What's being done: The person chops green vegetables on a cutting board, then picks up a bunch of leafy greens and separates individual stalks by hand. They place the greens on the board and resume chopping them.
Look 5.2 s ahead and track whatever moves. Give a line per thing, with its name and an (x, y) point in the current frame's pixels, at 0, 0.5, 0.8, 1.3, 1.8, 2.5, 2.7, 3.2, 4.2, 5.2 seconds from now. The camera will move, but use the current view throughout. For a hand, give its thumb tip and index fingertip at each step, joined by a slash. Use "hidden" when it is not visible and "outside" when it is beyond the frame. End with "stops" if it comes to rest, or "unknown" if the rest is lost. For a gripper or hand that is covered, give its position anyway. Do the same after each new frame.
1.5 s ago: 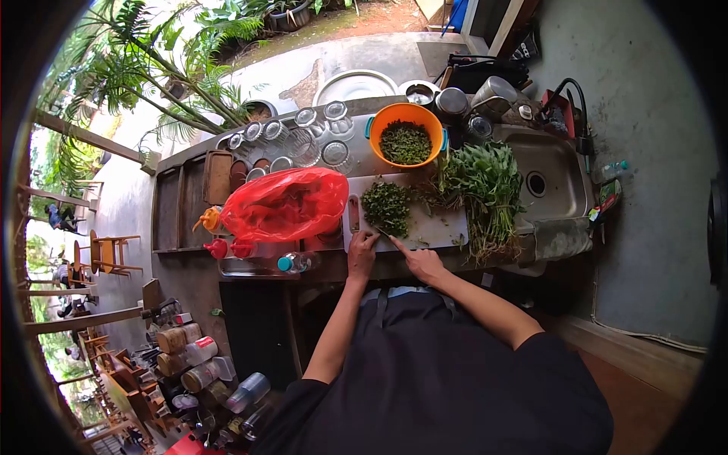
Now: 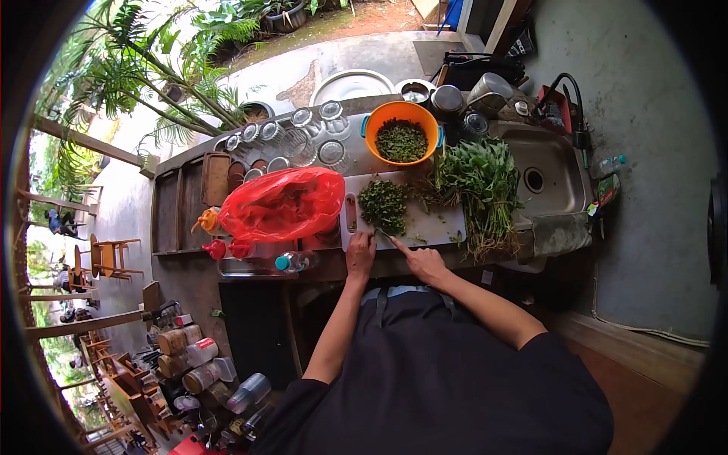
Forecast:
kitchen knife with black handle: (389, 237) (398, 236) (402, 234) (404, 235) (402, 234) (398, 234) (394, 237) (394, 237) (390, 238) (386, 237)
right hand: (412, 257)/(394, 233) (411, 251)/(406, 227) (412, 246)/(410, 228) (413, 246)/(412, 230) unknown

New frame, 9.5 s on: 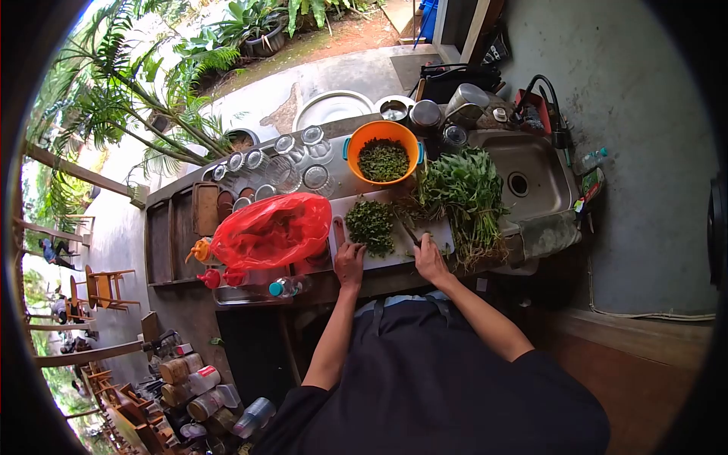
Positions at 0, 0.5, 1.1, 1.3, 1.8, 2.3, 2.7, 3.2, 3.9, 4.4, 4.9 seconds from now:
leafy green stalk with long leaves: hidden hidden hidden hidden (461, 217) (456, 229) (445, 235) (440, 211) (427, 204) (399, 205) (375, 209)
left hand: (365, 245)/(361, 245) (363, 246)/(359, 245) (361, 245)/(357, 245) (370, 247)/(366, 246) (455, 219)/(455, 224) (453, 231)/(454, 234) (427, 265)/(426, 266) (434, 257)/(435, 252) (433, 217)/(435, 218) (412, 211)/(411, 214) (387, 216)/(387, 220)
right hand: (415, 244)/(422, 240) (399, 230)/(407, 227) (465, 232)/(471, 228) (462, 231)/(468, 228) (462, 228)/(460, 230) (467, 237)/(465, 243) (450, 216)/(454, 219) (468, 230)/(467, 234) (441, 220)/(442, 221) (435, 230)/(435, 227) (425, 201)/(434, 193)

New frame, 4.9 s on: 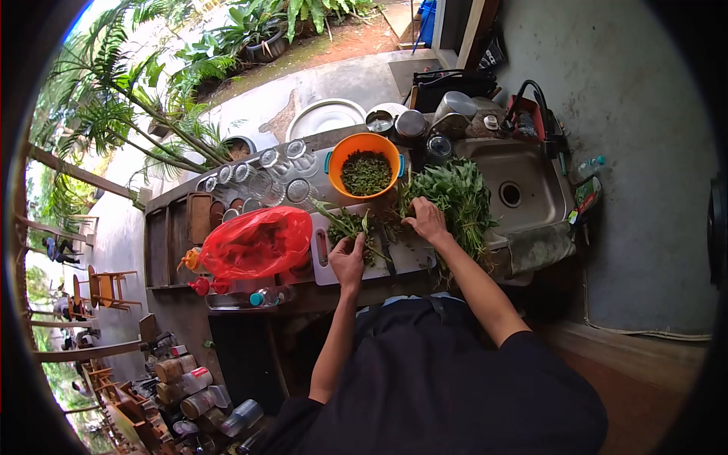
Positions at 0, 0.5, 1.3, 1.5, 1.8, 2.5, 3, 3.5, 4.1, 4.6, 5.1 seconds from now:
leafy green stalk with long leaves: (349, 225) (350, 224) (354, 221) (355, 221) (364, 220) (392, 224) (391, 226) (382, 225) (398, 226) (357, 226) (350, 231)
leafy green stalk: hidden hidden hidden hidden hidden (446, 248) (411, 236) (425, 228) (410, 228) (408, 239) (427, 195)
left hand: (360, 232)/(362, 235) (360, 231)/(362, 233) (368, 233)/(369, 233) (369, 233)/(370, 233) (376, 234)/(378, 233) (399, 242)/(399, 234) (397, 242)/(397, 234) (392, 247)/(391, 239) (401, 251)/(400, 242) (368, 236)/(369, 230) (361, 244)/(361, 237)
right hand: (404, 215)/(413, 207) (414, 218)/(413, 214) (418, 214)/(419, 202) (426, 205)/(425, 195) (439, 225)/(443, 226) (453, 246)/(451, 247) (414, 243)/(423, 235) (430, 233)/(429, 228) (406, 249)/(406, 245) (414, 249)/(414, 249) (415, 208)/(425, 207)

